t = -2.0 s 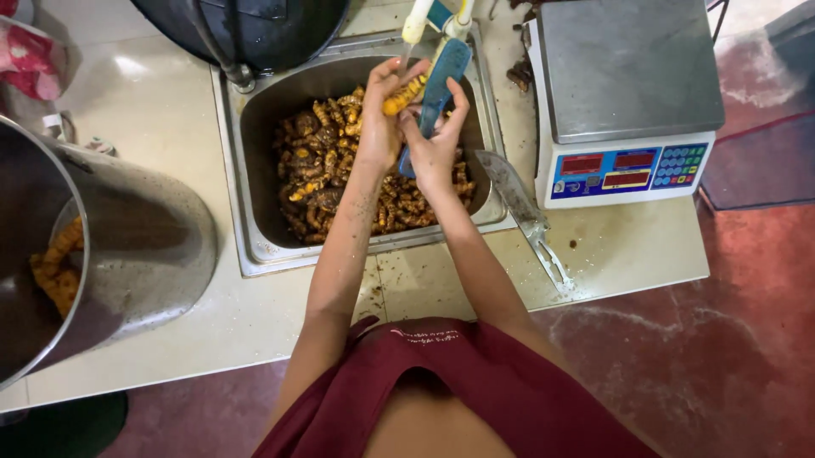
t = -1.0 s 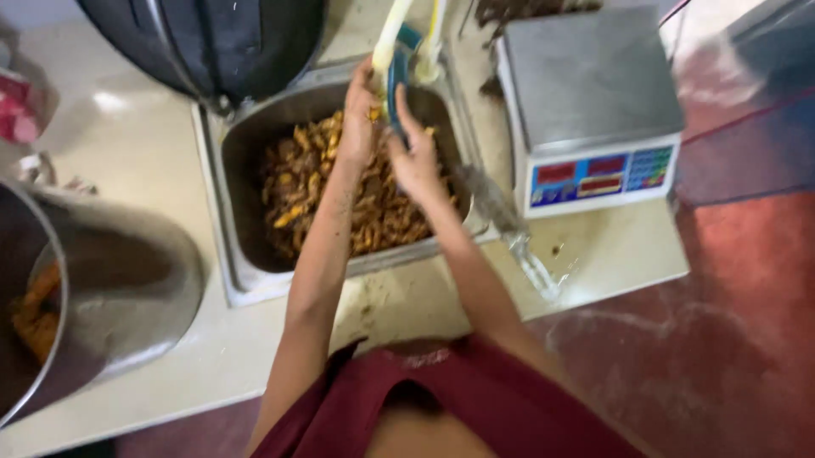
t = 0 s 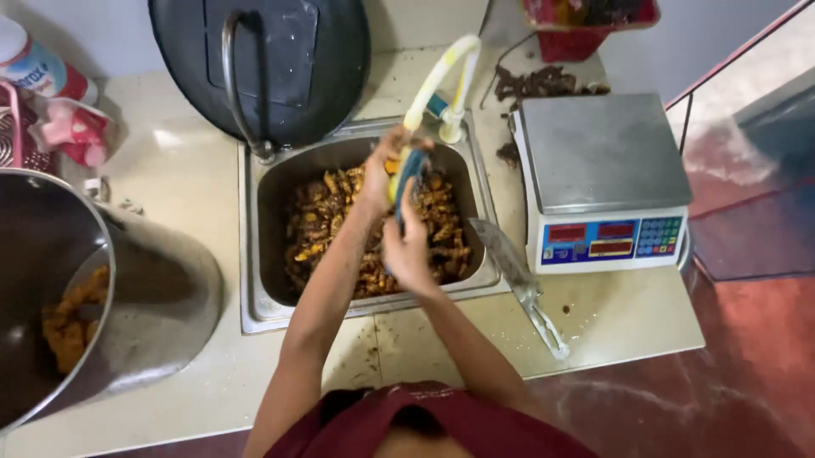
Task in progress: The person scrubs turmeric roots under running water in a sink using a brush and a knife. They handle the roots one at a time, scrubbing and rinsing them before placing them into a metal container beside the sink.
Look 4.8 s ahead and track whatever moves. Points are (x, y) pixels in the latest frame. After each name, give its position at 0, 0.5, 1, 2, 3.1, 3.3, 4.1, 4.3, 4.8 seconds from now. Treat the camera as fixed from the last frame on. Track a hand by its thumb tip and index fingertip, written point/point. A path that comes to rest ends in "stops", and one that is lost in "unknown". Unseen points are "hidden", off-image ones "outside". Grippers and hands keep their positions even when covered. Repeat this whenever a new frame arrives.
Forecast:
blue scrub brush with yellow bristles: (406, 186) (434, 157) (431, 148) (356, 204) (421, 195) (439, 195) (444, 202) (413, 192) (421, 169)
long orange turmeric root: (391, 165) (412, 162) (403, 178) (436, 176) (382, 162) (389, 167) (402, 172) (413, 156) (406, 167)
left hand: (405, 157)/(415, 127) (407, 153)/(401, 125) (400, 158)/(401, 138) (431, 176)/(424, 178) (378, 152)/(386, 160) (382, 149)/(387, 163) (401, 152)/(409, 158) (409, 162)/(417, 147) (400, 156)/(405, 143)
right hand: (392, 183)/(406, 149) (416, 173)/(447, 144) (414, 166)/(445, 134) (356, 226)/(363, 182) (426, 206)/(438, 182) (435, 210)/(452, 183) (438, 219)/(448, 199) (420, 209)/(432, 176) (410, 187)/(415, 171)

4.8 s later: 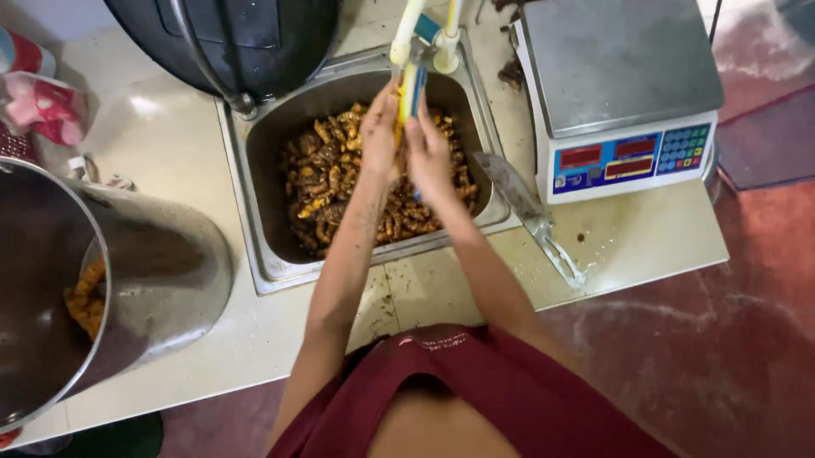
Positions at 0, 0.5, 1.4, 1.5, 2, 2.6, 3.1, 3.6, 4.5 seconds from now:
blue scrub brush with yellow bristles: (414, 108) (407, 129) (456, 114) (449, 115) (390, 149) (407, 114) (398, 115) (415, 113) (405, 120)
long orange turmeric root: (399, 108) (401, 119) (405, 140) (404, 138) (378, 105) (387, 115) (393, 112) (399, 108) hidden
left hand: (390, 96)/(394, 80) (389, 114)/(391, 100) (407, 119)/(405, 113) (404, 116)/(408, 108) (377, 98)/(389, 81) (391, 92)/(396, 90) (372, 85)/(399, 96) (382, 96)/(413, 119) (383, 85)/(411, 103)
right hand: (404, 130)/(408, 111) (404, 141)/(408, 112) (453, 126)/(467, 100) (446, 131)/(460, 101) (394, 166)/(394, 137) (402, 128)/(406, 95) (392, 133)/(402, 92) (408, 133)/(415, 102) (405, 133)/(410, 97)

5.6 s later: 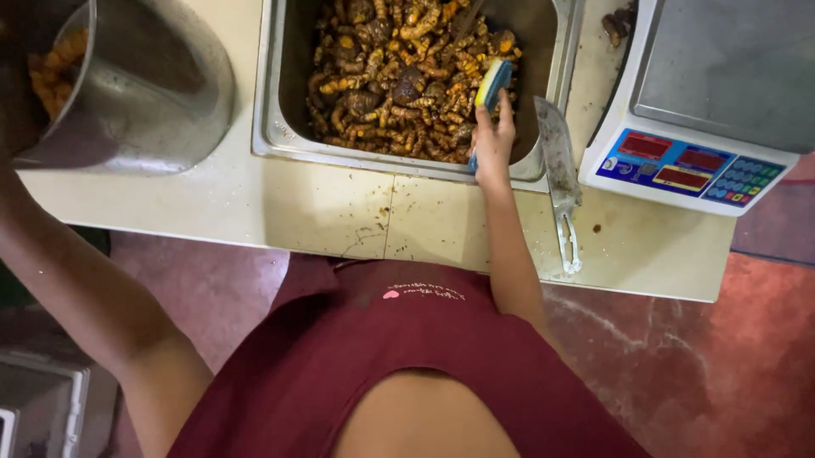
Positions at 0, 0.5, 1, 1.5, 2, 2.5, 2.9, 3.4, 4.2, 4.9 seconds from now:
blue scrub brush with yellow bristles: (490, 95) (499, 99) (498, 117) (466, 86) (480, 95) (499, 120) (510, 129) (508, 130) (489, 133) (469, 123)
knobby turmeric root: hidden hidden (414, 14) (451, 47) (460, 38) (490, 4) (494, 2) (506, 16) (503, 23) (467, 43)
right hand: (480, 107)/(503, 87) (491, 106)/(512, 96) (490, 122)/(507, 104) (454, 107)/(479, 68) (471, 124)/(496, 82) (480, 155)/(515, 114) (496, 155)/(527, 123) (494, 149)/(524, 119) (476, 147)/(500, 109) (557, 233)/(580, 210)

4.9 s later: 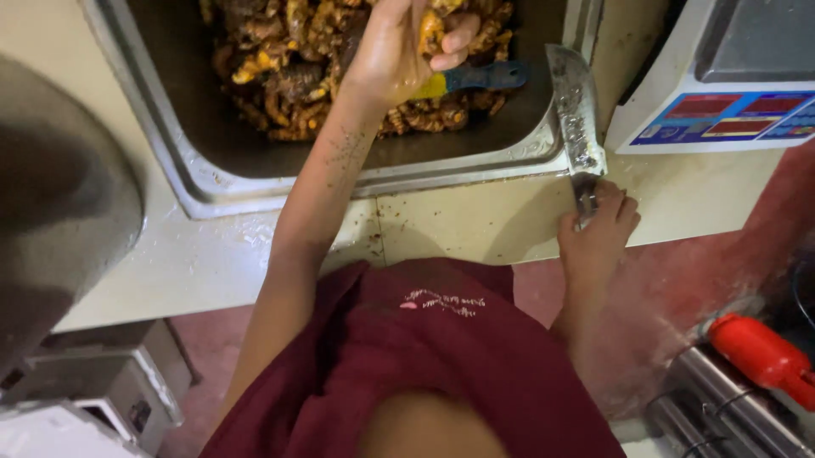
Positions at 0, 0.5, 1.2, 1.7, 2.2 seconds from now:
knobby turmeric root: (436, 23) (423, 8) (438, 16) (441, 14) (432, 21)
large steel knife: (579, 137) (533, 83) (493, 12) (502, 24) (497, 30)
left hand: outside outside outside/(433, 11) outside outside/(454, 6)
right hand: (572, 218)/(601, 187) (523, 146)/(524, 126) (466, 2)/outside (478, 7)/outside (463, 8)/outside

